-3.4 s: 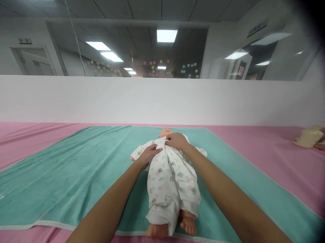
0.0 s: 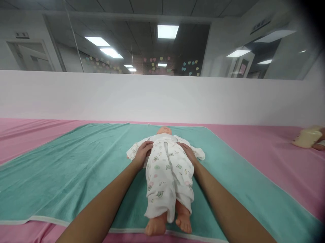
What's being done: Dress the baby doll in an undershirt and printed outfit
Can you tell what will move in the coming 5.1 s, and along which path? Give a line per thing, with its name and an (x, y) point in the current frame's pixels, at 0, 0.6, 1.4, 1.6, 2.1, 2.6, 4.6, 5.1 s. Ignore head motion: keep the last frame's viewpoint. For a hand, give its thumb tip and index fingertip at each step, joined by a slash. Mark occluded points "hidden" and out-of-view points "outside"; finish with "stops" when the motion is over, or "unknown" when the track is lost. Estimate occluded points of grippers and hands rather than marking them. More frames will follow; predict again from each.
white printed baby pants: (170, 175) (168, 177) (168, 176) (168, 177) (169, 178) (170, 182) (175, 184) (173, 182)
left hand: (153, 145)/(154, 144) (154, 144)/(157, 144) (154, 141)/(155, 145) (153, 144)/(153, 146) (154, 157)/(156, 153) (152, 151)/(156, 150) (156, 158)/(154, 154) (151, 149)/(150, 150)

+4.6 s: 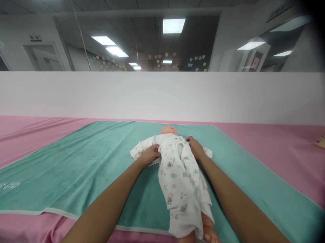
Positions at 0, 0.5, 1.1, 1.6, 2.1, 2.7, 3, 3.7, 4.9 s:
white printed baby pants: (183, 184) (180, 182) (177, 181) (176, 181) (176, 177) (175, 172) (175, 174) stops
left hand: (163, 156)/(161, 153) (157, 147)/(157, 148) (156, 145)/(157, 140) (159, 140)/(159, 142) (163, 136)/(164, 136) (169, 135)/(165, 137) (169, 135)/(168, 136) (168, 132)/(167, 134) (160, 137)/(163, 138)
right hand: (187, 144)/(186, 141) (186, 144)/(183, 141) (185, 144)/(183, 140) (182, 139)/(180, 141) (185, 140)/(183, 143) (182, 140)/(181, 144) (182, 140)/(180, 143) (185, 137)/(180, 138) (185, 141)/(184, 142)

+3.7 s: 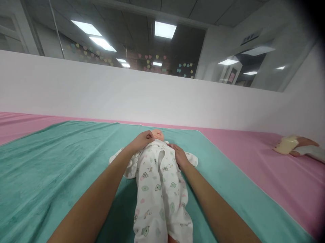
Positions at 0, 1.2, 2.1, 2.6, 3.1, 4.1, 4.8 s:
white printed baby pants: (161, 190) (159, 190) (163, 206) (162, 203) (158, 219) (152, 212) (156, 214)
left hand: (155, 140)/(154, 141) (145, 145)/(149, 145) (139, 234)/(136, 235) outside outside outside outside
right hand: (172, 145)/(167, 145) (172, 148)/(171, 149) (179, 231)/(172, 206) unknown

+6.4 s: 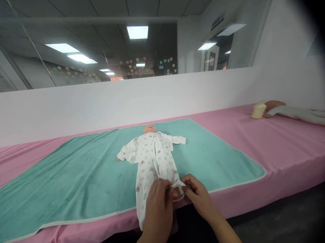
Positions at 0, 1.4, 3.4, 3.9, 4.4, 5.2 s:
white printed baby pants: (155, 168) (160, 175) hidden hidden (162, 160) (162, 160)
left hand: (169, 188)/(173, 188) (161, 207)/(167, 209) unknown
right hand: (184, 186)/(184, 188) (181, 165)/(172, 161) unknown

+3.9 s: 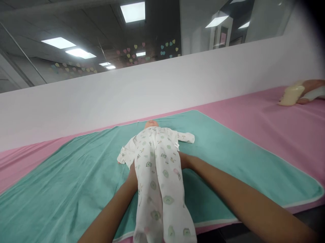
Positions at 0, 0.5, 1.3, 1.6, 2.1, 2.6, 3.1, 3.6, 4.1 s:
white baby shirt: (153, 131) (153, 133) (156, 134) (156, 134) (155, 137) (156, 142) (157, 142) (156, 141) (158, 144)

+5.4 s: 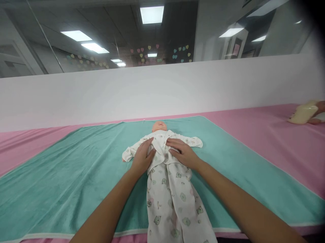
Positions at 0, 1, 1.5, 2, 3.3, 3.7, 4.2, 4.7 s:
left hand: (154, 149)/(154, 139) (158, 147)/(158, 145) (165, 136)/(161, 142) (166, 143)/(162, 142) (162, 142)/(163, 141) (160, 141)/(161, 142) stops
right hand: (171, 150)/(165, 145) (168, 144)/(171, 150) (171, 144)/(173, 148) (166, 135)/(171, 138) (167, 139)/(168, 143) (166, 139)/(166, 144) (165, 137)/(165, 144) (163, 142)/(164, 142)

